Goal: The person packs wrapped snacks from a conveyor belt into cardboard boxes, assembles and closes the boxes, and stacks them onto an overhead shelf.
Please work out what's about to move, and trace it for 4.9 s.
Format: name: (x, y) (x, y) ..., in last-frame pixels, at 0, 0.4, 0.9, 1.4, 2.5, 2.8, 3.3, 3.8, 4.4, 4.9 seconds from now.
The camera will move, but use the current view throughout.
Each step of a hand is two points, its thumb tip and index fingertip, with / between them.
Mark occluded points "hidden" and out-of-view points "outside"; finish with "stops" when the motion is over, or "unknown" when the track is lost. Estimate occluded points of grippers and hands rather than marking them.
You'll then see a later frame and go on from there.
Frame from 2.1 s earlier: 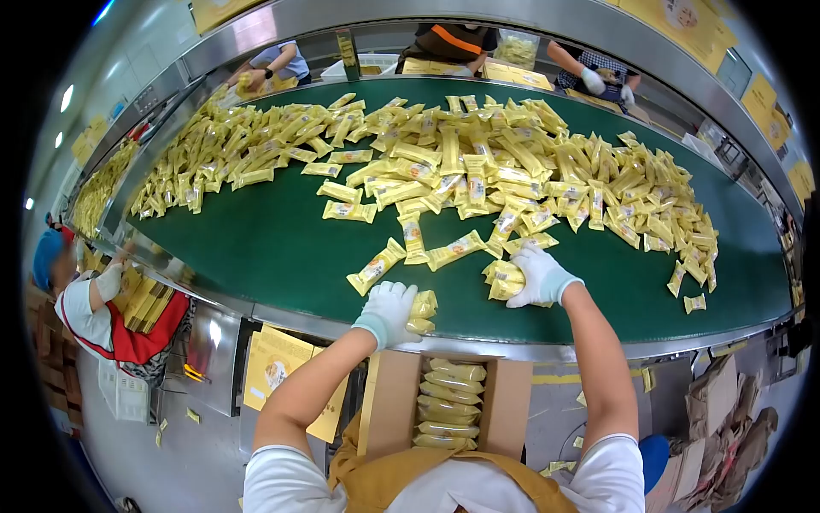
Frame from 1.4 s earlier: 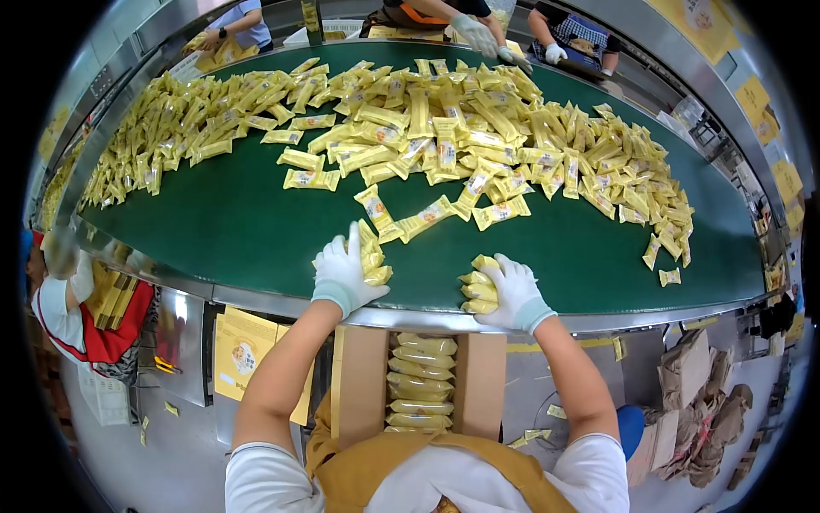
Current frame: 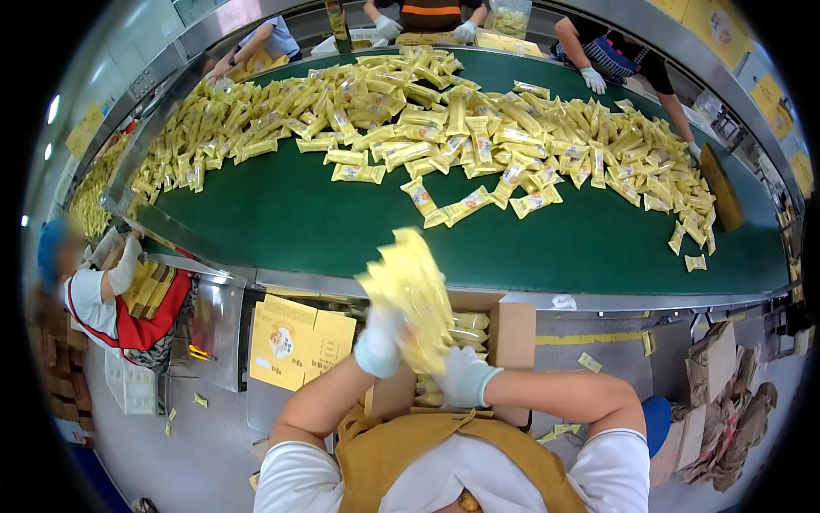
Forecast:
yellow cardboard snack box: (455, 359) (455, 359) (455, 359) (455, 359) (455, 359) (455, 359) (455, 359) (455, 359) (455, 359) (425, 354)
bunch of yellow wrapped snacks: (410, 298) (464, 335) (453, 313) hidden hidden hidden hidden hidden hidden hidden
bunch of yellow wrapped snacks: (438, 385) (438, 396) (449, 364) hidden hidden hidden hidden hidden hidden hidden
bunch of yellow wrapped snacks: hidden hidden hidden (431, 198) (416, 238) (413, 233) (391, 243) (384, 242) (436, 337) (418, 330)
bunch of yellow wrapped snacks: hidden hidden hidden (511, 194) (517, 201) (446, 202) (476, 231) (483, 224) (409, 394) (431, 394)
left hand: (387, 283)/(419, 267) (462, 356)/(475, 307) (433, 283)/(451, 273) (455, 231)/(460, 207) (411, 254)/(406, 235) (414, 248)/(406, 230) (401, 262)/(394, 224) (389, 266)/(381, 223) (425, 360)/(438, 309) (439, 403)/(440, 343)
right hand: (445, 397)/(431, 359) (448, 410)/(434, 377) (534, 227)/(524, 240) (493, 201)/(513, 182) (501, 206)/(520, 192) (450, 210)/(453, 200) (474, 260)/(485, 214) (474, 252)/(497, 201) (411, 407)/(409, 373) (445, 305)/(463, 277)

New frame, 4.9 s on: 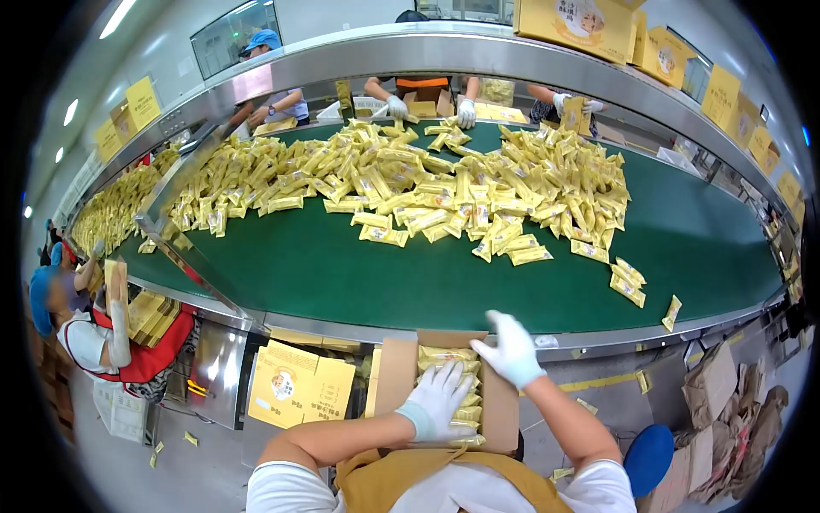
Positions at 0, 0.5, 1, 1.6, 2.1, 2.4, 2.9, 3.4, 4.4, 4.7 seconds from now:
yellow cardboard snack box: (448, 392) (464, 371) (474, 164) (490, 6) (490, 6) (490, 6) (490, 6) (490, 6) hidden hidden
yellow cardboard snack box: hidden (436, 390) (436, 390) (436, 390) (431, 395) (433, 398) (653, 318) (674, 306) (579, 247) (534, 237)
left hand: (469, 428)/(468, 375) (396, 394)/(385, 362) (411, 211)/(425, 194) (435, 58)/(410, 29) (382, 374)/(360, 366) (370, 367)/(359, 357) (465, 359)/(473, 335) (514, 354)/(534, 326) (544, 327)/(562, 296) (527, 322)/(539, 297)
right hand: (473, 341)/(486, 318) (520, 339)/(522, 334) (615, 173)/(580, 151) (505, 68)/(515, 43) (480, 384)/(497, 378) (491, 392)/(500, 380) (654, 379)/(655, 369) (671, 331)/(673, 329) (568, 277)/(572, 274) (523, 262)/(526, 256)

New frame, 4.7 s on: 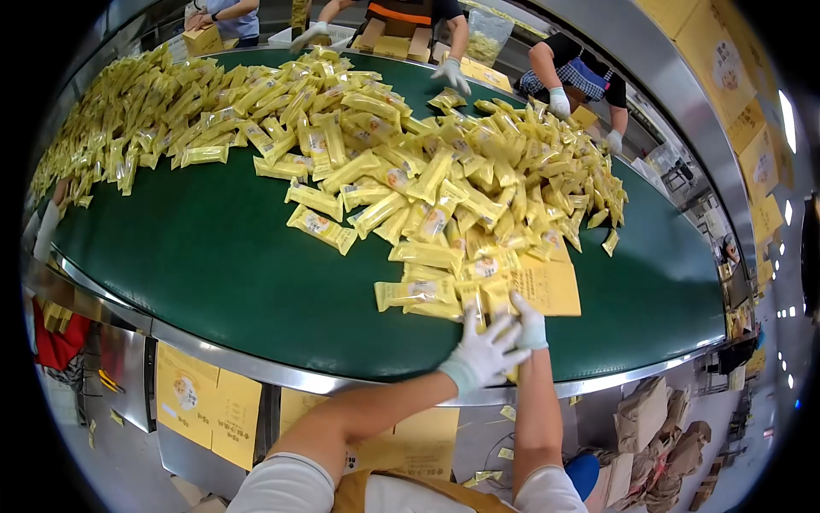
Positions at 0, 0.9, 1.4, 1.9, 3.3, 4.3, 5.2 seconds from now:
yellow cardboard snack box: (532, 267) (403, 222) (343, 281) (355, 320) outside (344, 509) (332, 504)
left hand: (506, 378)/(527, 351) (342, 334)/(331, 297) (325, 346)/(304, 293) (330, 354)/(313, 306) outside (353, 496)/(368, 483) outside/(373, 491)
right hand: (512, 297)/(513, 285) (375, 285)/(392, 264) (358, 392)/(360, 371) (352, 428)/(350, 402) (543, 496)/(548, 460) outside (380, 502)/(424, 442)

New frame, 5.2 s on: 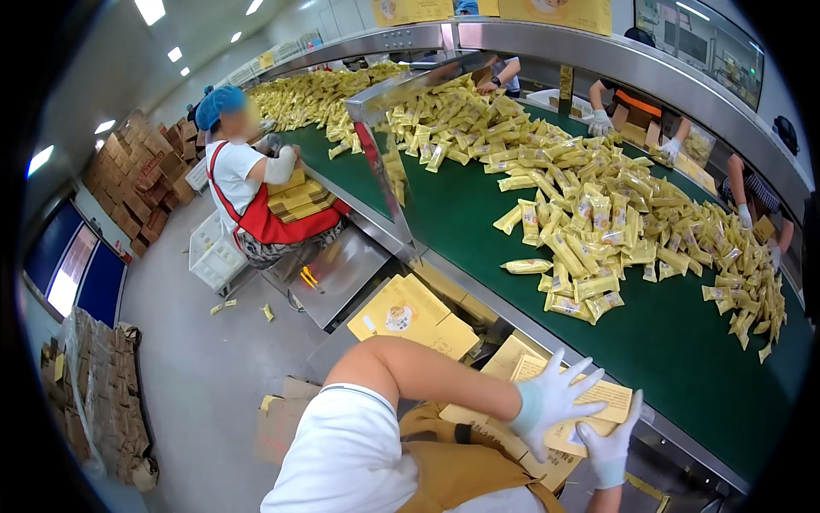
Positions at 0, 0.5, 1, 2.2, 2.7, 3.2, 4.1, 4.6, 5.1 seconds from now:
yellow cardboard snack box: (557, 413) (596, 404) (539, 407) (528, 378) stops
bunch of yellow wrapped snacks: hidden hidden hidden hidden (537, 267) (563, 267) (543, 277) (539, 295) (534, 256)
bunch of yellow wrapped snacks: hidden hidden hidden hidden (627, 347) (630, 342) (606, 333) (605, 343) (606, 313)
left hand: (549, 445)/(603, 401) (571, 372)/(585, 328) (526, 376)/(519, 377) (561, 276)/(573, 261) (524, 279)/(540, 259) (549, 273)/(566, 256) (532, 280)/(545, 264) (533, 318)/(538, 273) (530, 272)/(537, 239)
right hand: (585, 429)/(637, 389) (625, 443)/(636, 424) (558, 421)/(604, 387) (601, 290)/(610, 283) (633, 338)/(651, 333) (637, 349)/(644, 335) (616, 336)/(617, 330) (597, 358)/(625, 332) (590, 306)/(614, 306)

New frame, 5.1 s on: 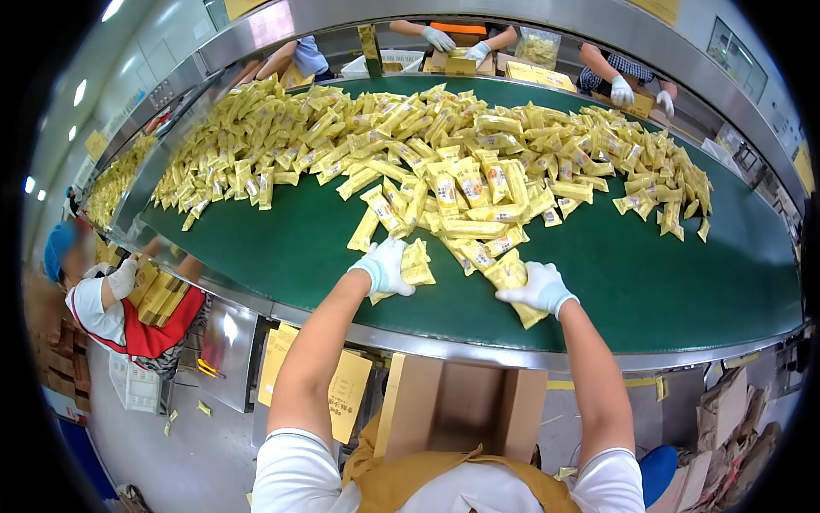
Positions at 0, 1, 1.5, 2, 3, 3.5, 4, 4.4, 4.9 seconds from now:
bunch of yellow wrapped snacks: (407, 267) (361, 307) (474, 427) (464, 395) (429, 378) stops
bunch of yellow wrapped snacks: (519, 287) (557, 370) (439, 451) (434, 444) (417, 422) stops
bunch of yellow wrapped snacks: hidden hidden hidden hidden hidden hidden (378, 297) (367, 298) (407, 280)
bunch of yellow wrapped snacks: hidden hidden hidden hidden hidden hidden (515, 309) (482, 283) (466, 296)
left hand: (411, 291)/(402, 246) (329, 283)/(372, 274) (463, 452)/(495, 376) (456, 410)/(479, 367) (477, 253)/(474, 217) (464, 267)/(466, 229) (393, 329)/(401, 290) (364, 313)/(379, 296) (405, 295)/(414, 274)
right hand: (498, 298)/(525, 277) (562, 375)/(534, 332) (437, 450)/(426, 423) (443, 443)/(437, 424) (501, 246)/(505, 220) (462, 260)/(482, 234) (516, 327)/(528, 306) (485, 303)/(486, 277) (465, 317)/(483, 300)

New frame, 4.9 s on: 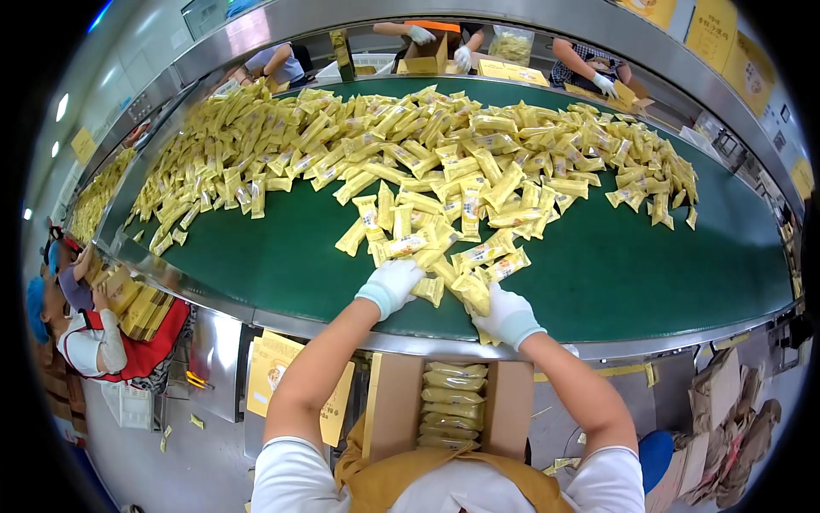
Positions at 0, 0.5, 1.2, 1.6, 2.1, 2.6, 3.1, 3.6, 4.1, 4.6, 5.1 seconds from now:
bunch of yellow wrapped snacks: (415, 283) (408, 241) (393, 295) (448, 302) (445, 307) (383, 287) (359, 343) (436, 388) (426, 382) stops
bunch of yellow wrapped snacks: (477, 295) (507, 305) (502, 288) (497, 293) (516, 309) (540, 330) (416, 431) (410, 443) (422, 429) stops
yellow wrapped snack: hidden hidden hidden hidden hidden hidden hidden hidden hidden (393, 241) (384, 301)
yellow wrapped snack: hidden hidden hidden hidden hidden hidden hidden hidden (473, 252) (465, 244) (510, 282)
left hand: (414, 299)/(421, 277) (405, 253)/(403, 236) (393, 316)/(388, 270) (439, 323)/(458, 279) (438, 337)/(452, 280) (402, 283)/(397, 271) (310, 350)/(365, 314) (429, 407)/(435, 364) (395, 390)/(398, 383) (404, 253)/(393, 217) (379, 321)/(379, 291)
right hand: (477, 316)/(494, 298) (524, 313)/(522, 299) (512, 314)/(511, 269) (509, 322)/(511, 280) (512, 340)/(525, 282) (563, 314)/(531, 308) (424, 444)/(410, 409) (421, 447)/(418, 428) (457, 369)/(453, 360) (425, 271)/(437, 248) (507, 306)/(520, 271)

